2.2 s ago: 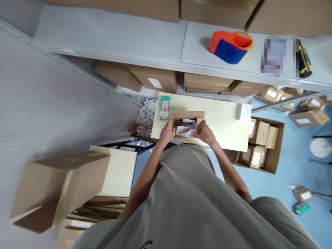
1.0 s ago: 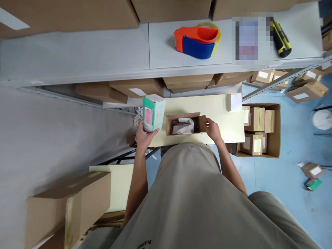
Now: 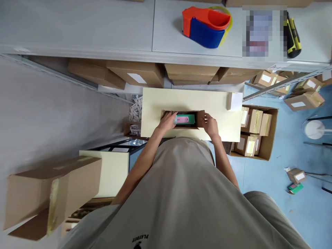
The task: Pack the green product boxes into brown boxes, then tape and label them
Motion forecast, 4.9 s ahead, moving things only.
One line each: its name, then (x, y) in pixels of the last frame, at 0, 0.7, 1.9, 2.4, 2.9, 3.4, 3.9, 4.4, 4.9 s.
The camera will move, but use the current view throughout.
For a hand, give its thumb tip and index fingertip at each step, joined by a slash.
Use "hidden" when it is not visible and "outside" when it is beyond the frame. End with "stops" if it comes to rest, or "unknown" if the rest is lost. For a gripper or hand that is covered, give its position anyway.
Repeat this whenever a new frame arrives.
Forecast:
small brown cardboard box: (185, 120) (174, 126) (72, 216) (79, 207) (76, 210) stops
green product box: (184, 120) (175, 124) (88, 199) (91, 195) (90, 196) (91, 196) (90, 195) stops
crumpled white packing paper: hidden hidden hidden hidden (66, 187) (58, 221) hidden hidden hidden
crumpled white packing paper: hidden hidden hidden hidden hidden hidden hidden (75, 174) (56, 223)
left hand: (173, 124)/(179, 112) (166, 133)/(162, 121) (98, 205)/(89, 203) (97, 205)/(88, 203) (97, 206)/(89, 203) (97, 205)/(88, 203) (97, 206)/(88, 204) stops
right hand: (202, 119)/(201, 114) (190, 121)/(191, 127) (84, 186)/(89, 186) (67, 194)/(62, 191) (71, 187)/(72, 185) (53, 220)/(61, 216) (49, 206)/(55, 198) (69, 182)/(73, 173) (46, 225)/(63, 214)

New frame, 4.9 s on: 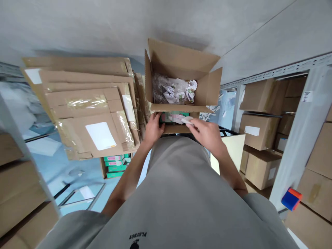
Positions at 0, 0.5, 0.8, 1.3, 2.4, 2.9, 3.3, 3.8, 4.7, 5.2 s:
small brown cardboard box: (177, 122) (178, 121) (181, 122) (223, 154) (231, 175) (233, 174) (233, 173) (238, 175) stops
green product box: (178, 116) (178, 118) (182, 120) (221, 152) hidden hidden hidden hidden hidden hidden
orange and blue tape dispenser: (291, 199) (291, 199) (291, 199) (291, 199) (291, 199) (291, 199) (291, 199) (290, 195) (252, 191) (246, 190)
crumpled white packing paper: (179, 120) (176, 121) (178, 122) (219, 151) hidden hidden hidden hidden hidden hidden
left hand: (163, 123)/(162, 111) (163, 124)/(161, 112) (168, 126)/(166, 113) (214, 148)/(222, 140) (229, 165)/(233, 164) (234, 164)/(232, 163) (233, 165)/(233, 164) (287, 194)/(290, 195) (241, 186)/(240, 183) (259, 198)/(259, 192)
right hand: (189, 122)/(186, 123) (197, 122)/(199, 120) (197, 125)/(193, 129) (225, 162)/(220, 163) (228, 182)/(231, 179) (230, 180)/(230, 179) (230, 180)/(230, 177) (285, 195)/(290, 195) (250, 191)/(242, 187) (244, 194)/(239, 188)

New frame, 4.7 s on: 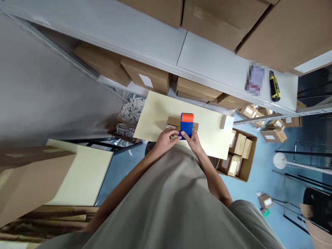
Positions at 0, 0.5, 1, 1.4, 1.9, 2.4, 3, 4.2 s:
orange and blue tape dispenser: (187, 125) (182, 134) (187, 135) (187, 139) (187, 140) (181, 140) (188, 132) (190, 129)
left hand: (180, 135)/(179, 133) (177, 132)/(176, 124) (177, 144)/(179, 126) (174, 139)/(174, 139) (174, 140)/(172, 139) (172, 133)/(171, 136) (166, 122)/(164, 126) (178, 124)/(179, 118)
right hand: (181, 131)/(183, 134) (179, 143)/(183, 138) (184, 148)/(186, 144) (185, 151)/(186, 145) (187, 152)/(188, 147) (180, 146)/(186, 142) (186, 135)/(195, 138) (183, 133)/(192, 133)

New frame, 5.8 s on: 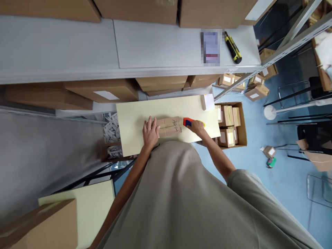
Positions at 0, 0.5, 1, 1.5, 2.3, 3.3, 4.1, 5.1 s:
small brown cardboard box: (167, 127) (163, 129) (164, 128) (160, 124) stops
orange and blue tape dispenser: (192, 124) (192, 124) (193, 126) (193, 126) (188, 126) (199, 157) (200, 152) (191, 133)
left hand: (159, 126)/(156, 119) (156, 128)/(144, 121) (157, 129)/(152, 134) (149, 135)/(149, 130) (173, 144)/(173, 143) (193, 162)/(185, 156) (194, 152)/(192, 151) (170, 138)/(163, 135)
right hand: (188, 126)/(191, 126) (188, 128)/(190, 127) (173, 126)/(178, 128) (175, 131)/(173, 129) (184, 130)/(184, 130) (200, 161)/(195, 151) (205, 156)/(202, 149) (193, 137)/(193, 131)

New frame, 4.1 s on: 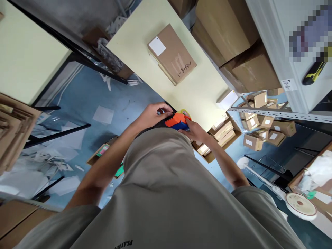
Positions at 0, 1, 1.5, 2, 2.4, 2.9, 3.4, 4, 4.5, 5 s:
small brown cardboard box: (172, 54) (172, 54) (172, 54) (173, 52) (169, 54) (170, 56) (164, 52) (166, 53) stops
orange and blue tape dispenser: (178, 121) (187, 105) (186, 97) (185, 99) (172, 95) (175, 87) (178, 81) (174, 96) (189, 83) (175, 88)
left hand: (174, 113)/(172, 113) (166, 86)/(162, 77) (169, 76)/(163, 68) (181, 71)/(173, 66) (166, 68)/(159, 61) (166, 71)/(159, 60) (161, 53)/(157, 33) (177, 65)/(172, 37) (178, 71)/(178, 60) (169, 82)/(175, 74)
right hand: (177, 130)/(180, 125) (184, 111)/(189, 107) (182, 102)/(188, 99) (180, 103)/(183, 101) (171, 100)/(167, 98) unknown

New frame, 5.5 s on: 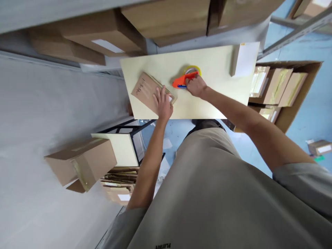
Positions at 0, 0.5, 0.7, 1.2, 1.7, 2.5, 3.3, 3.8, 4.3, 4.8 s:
small brown cardboard box: (153, 94) (145, 100) (141, 104) (141, 104) (149, 93) (156, 94) (197, 103) (197, 105) (192, 87) (188, 92)
orange and blue tape dispenser: (184, 92) (186, 80) (174, 75) outside outside stops
left hand: (175, 104)/(174, 95) (168, 106)/(172, 97) (175, 100)/(172, 86) outside (165, 97)/(149, 87) (150, 78)/(138, 74) (185, 107)/(185, 108) (190, 108)/(189, 107) (186, 102)/(176, 89) (169, 97)/(163, 86)

